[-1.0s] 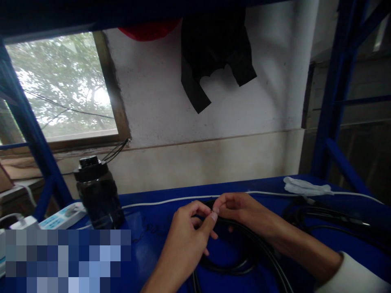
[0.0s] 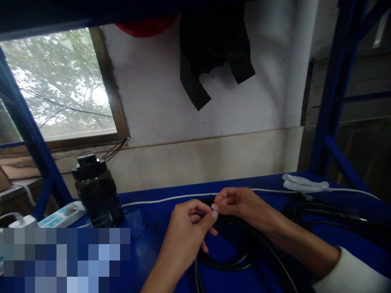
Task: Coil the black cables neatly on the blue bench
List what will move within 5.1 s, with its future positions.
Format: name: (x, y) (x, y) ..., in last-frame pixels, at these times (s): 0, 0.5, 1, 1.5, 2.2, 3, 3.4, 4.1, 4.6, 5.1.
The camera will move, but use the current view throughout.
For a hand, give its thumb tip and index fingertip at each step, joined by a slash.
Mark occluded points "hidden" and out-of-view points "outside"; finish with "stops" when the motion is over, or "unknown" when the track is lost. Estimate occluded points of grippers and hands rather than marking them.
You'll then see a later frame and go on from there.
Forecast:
coiled black cable: (246, 231) (244, 232) (244, 232) (244, 232) (243, 233) (238, 254) (238, 255) (238, 257) stops
left hand: (221, 212)/(216, 216) (219, 214)/(213, 213) (218, 214)/(223, 217) (220, 212)/(223, 221) (220, 213)/(216, 215) (215, 209)/(211, 212) (213, 209)/(211, 211) (213, 207)/(208, 214) (212, 209)/(208, 210) (211, 207)/(209, 207)
right hand: (211, 210)/(216, 206) (210, 212)/(214, 208) (208, 210)/(210, 207) (210, 213)/(214, 205) (209, 207)/(212, 215) (207, 215)/(210, 221) (207, 218)/(210, 220) (208, 225)/(210, 222) stops

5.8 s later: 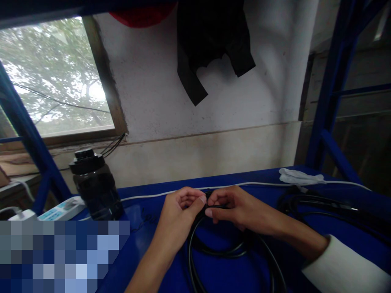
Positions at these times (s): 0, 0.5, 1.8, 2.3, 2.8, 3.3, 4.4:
right hand: (205, 214)/(208, 214) (204, 213)/(207, 212) (203, 207)/(206, 212) (202, 205)/(207, 208) stops

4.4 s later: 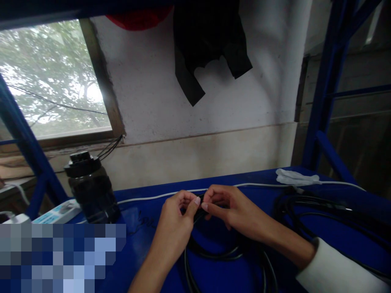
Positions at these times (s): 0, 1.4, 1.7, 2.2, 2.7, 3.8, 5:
left hand: (201, 196)/(202, 204) (206, 204)/(206, 202) (205, 205)/(201, 204) (206, 205)/(204, 204) (206, 205)/(204, 204) (202, 202)/(200, 202) (208, 205)/(203, 201)
right hand: (200, 206)/(205, 209) (203, 212)/(201, 213) (203, 209)/(203, 210) (201, 203)/(202, 206) (203, 200)/(202, 199) (201, 209)/(202, 211) (198, 206)/(207, 207)

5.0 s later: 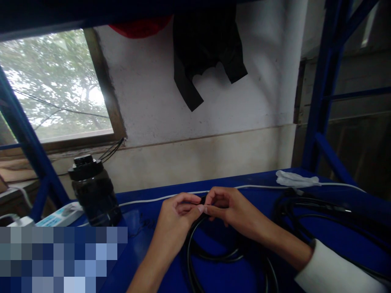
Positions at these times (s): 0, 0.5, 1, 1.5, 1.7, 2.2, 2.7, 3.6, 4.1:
left hand: (208, 207)/(203, 203) (209, 204)/(208, 208) (204, 201)/(205, 210) (201, 199)/(203, 207) (201, 200)/(203, 207) (204, 201)/(205, 207) (207, 203)/(205, 209) stops

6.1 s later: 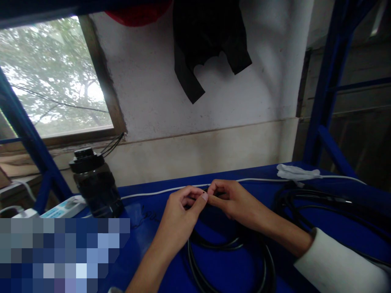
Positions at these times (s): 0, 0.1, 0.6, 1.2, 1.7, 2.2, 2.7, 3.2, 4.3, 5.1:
coiled black cable: (232, 243) (232, 243) (231, 242) (231, 242) (231, 243) (231, 244) (231, 243) (231, 243) (223, 234) (235, 238)
left hand: (210, 194)/(211, 196) (210, 194)/(211, 196) (210, 195)/(209, 197) (204, 191)/(209, 198) (208, 196)/(210, 198) (207, 196)/(210, 197) (206, 195)/(209, 196) (207, 196)/(208, 200) (206, 201)/(210, 201) (211, 204)/(220, 199)
right hand: (201, 196)/(209, 201) (201, 196)/(209, 201) (201, 196)/(208, 201) (200, 197)/(209, 201) (200, 197)/(208, 202) (200, 197)/(209, 203) (202, 195)/(207, 202) (204, 193)/(208, 200) (204, 197)/(211, 203) (209, 194)/(213, 198)

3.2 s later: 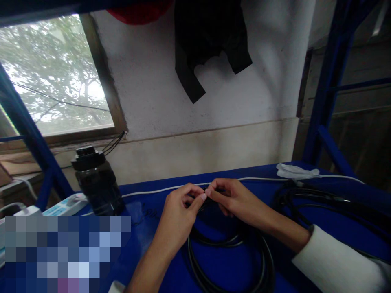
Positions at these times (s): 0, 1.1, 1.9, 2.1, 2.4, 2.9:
coiled black cable: (231, 240) (223, 232) (235, 236) stops
left hand: (208, 194)/(208, 198) (207, 200)/(210, 200) (212, 202)/(220, 198) (213, 201)/(221, 198) (212, 200)/(221, 201) (210, 202)/(220, 201)
right hand: (204, 191)/(209, 199) (204, 196)/(211, 201) (210, 193)/(214, 197) (209, 194)/(214, 198) (208, 196)/(210, 200) (210, 197)/(212, 202)

